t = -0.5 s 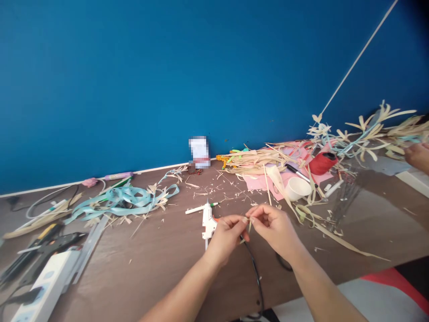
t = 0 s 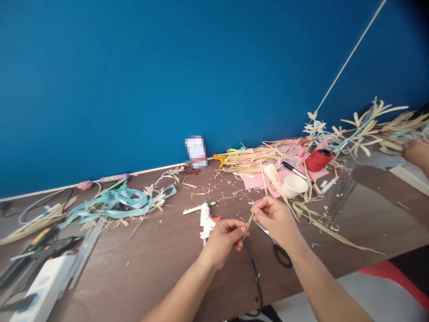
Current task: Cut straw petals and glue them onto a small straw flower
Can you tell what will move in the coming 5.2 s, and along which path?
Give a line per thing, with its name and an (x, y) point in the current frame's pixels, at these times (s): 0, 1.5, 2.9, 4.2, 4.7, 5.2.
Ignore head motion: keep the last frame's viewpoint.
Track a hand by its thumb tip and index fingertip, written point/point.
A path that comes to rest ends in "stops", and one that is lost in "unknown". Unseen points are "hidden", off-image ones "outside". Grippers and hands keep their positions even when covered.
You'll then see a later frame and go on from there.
black-handled scissors: (276, 248) (276, 248) (276, 248) (281, 254) (277, 257) (280, 251)
thin straw strip: (249, 223) (244, 242) (244, 248) (238, 242) stops
left hand: (249, 226)/(249, 230) (253, 217)/(253, 231) (253, 227)/(254, 236) (247, 222)/(247, 228) (252, 227)/(251, 235) (244, 218)/(244, 223)
right hand: (252, 209)/(257, 212) (255, 220)/(247, 211) (253, 222)/(253, 226) (281, 259)/(287, 264) (277, 272)/(283, 264) (284, 255)/(284, 262)

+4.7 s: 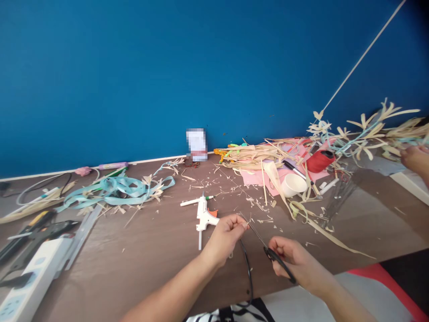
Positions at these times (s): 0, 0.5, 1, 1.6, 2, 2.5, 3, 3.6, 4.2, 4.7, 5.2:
black-handled scissors: (271, 253) (275, 247) (253, 267) (259, 264) (285, 238) (295, 248) hidden hidden hidden hidden hidden
thin straw strip: (236, 238) (235, 235) (225, 220) (234, 229) (230, 220) (235, 210) (219, 190) (209, 167) (212, 172) (205, 176) (203, 184)
thin straw strip: hidden hidden hidden hidden (237, 221) (232, 207) (228, 194) (218, 175) (216, 183) (214, 193) (214, 193)
left hand: (249, 222)/(247, 230) (241, 213)/(241, 218) (218, 192)/(216, 195) (228, 203)/(227, 204) (225, 197)/(227, 197) (232, 201)/(232, 203) (208, 180)/(211, 182) (209, 167)/(210, 167) (208, 177)/(213, 167) (201, 181)/(205, 184) (204, 186)/(208, 182)
right hand: (270, 267)/(277, 260) (279, 251)/(277, 258) (268, 286)/(257, 282) (270, 286)/(265, 274) (289, 247)/(295, 250) (237, 215)/(234, 207) (227, 194)/(225, 198) (224, 172)/(224, 170) (216, 172)/(216, 176) (210, 170)/(213, 175) (208, 183)/(206, 189)

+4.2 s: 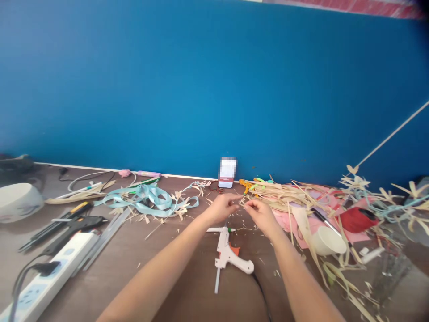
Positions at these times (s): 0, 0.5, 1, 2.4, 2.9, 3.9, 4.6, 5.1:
thin straw strip: (241, 203) (241, 207) (235, 215) (235, 216) (233, 215) (233, 213) (237, 211) (239, 210)
thin straw strip: (243, 217) (243, 227) stops
left hand: (238, 208)/(244, 199) (239, 212)/(240, 216) (237, 217)/(239, 214) (239, 217)/(236, 214) (236, 212)/(232, 214) (234, 211)/(233, 213) (233, 209)/(237, 212) (235, 215)/(234, 219)
right hand: (246, 205)/(244, 208) (246, 203)/(247, 208) (242, 216)/(239, 221) (238, 215)/(237, 218) (235, 216)/(233, 216) (236, 217)/(234, 214) (239, 210)/(240, 214) (244, 207)/(246, 210)

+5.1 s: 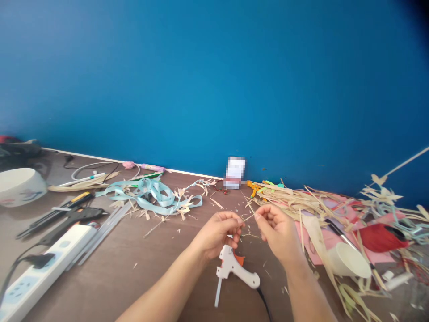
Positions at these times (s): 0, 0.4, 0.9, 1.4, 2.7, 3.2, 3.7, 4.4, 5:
left hand: (245, 222)/(243, 227) (246, 222)/(245, 228) (242, 226)/(247, 228) (244, 225)/(242, 227) (246, 217)/(246, 220) (230, 207)/(229, 205) (250, 224)/(248, 228) (244, 218)/(247, 216) (246, 228)/(246, 229)
right hand: (255, 214)/(257, 218) (257, 214)/(258, 217) (260, 213)/(263, 216) (267, 215)/(263, 208) (251, 222)/(249, 226) (257, 221)/(256, 224) (261, 219)/(258, 221) (254, 225)/(249, 229) (251, 225)/(247, 230)

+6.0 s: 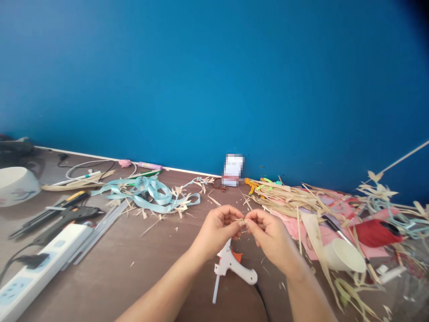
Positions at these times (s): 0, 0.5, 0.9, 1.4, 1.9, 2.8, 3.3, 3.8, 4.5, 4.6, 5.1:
left hand: (247, 221)/(244, 219) (246, 221)/(242, 223) (248, 221)/(242, 222) (246, 220)/(241, 222) (245, 223)/(243, 226) (246, 217)/(249, 219) (243, 215)/(248, 218) (246, 221)/(246, 221) (248, 225)/(245, 227) stops
right hand: (247, 220)/(244, 227) (247, 223)/(244, 218) (248, 221)/(244, 225) (247, 223)/(245, 223) (248, 223)/(246, 227) (251, 222)/(246, 227) (256, 219)/(255, 224) (258, 218)/(257, 222) stops

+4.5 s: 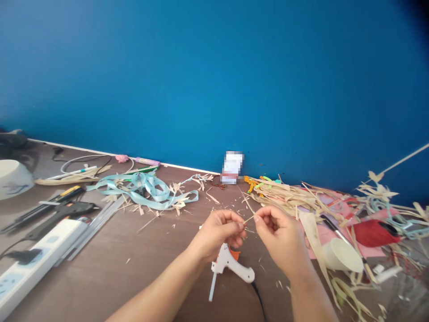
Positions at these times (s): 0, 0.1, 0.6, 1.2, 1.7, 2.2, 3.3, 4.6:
thin straw strip: (249, 218) (249, 219) (250, 220) (249, 221) (250, 219) (245, 225) stops
right hand: (258, 218)/(256, 222) (258, 218)/(256, 221) (260, 217)/(259, 220) (259, 219)/(257, 223) (263, 220)/(258, 214) (253, 224)/(247, 228) (252, 226)/(249, 229) (249, 220)/(241, 217)

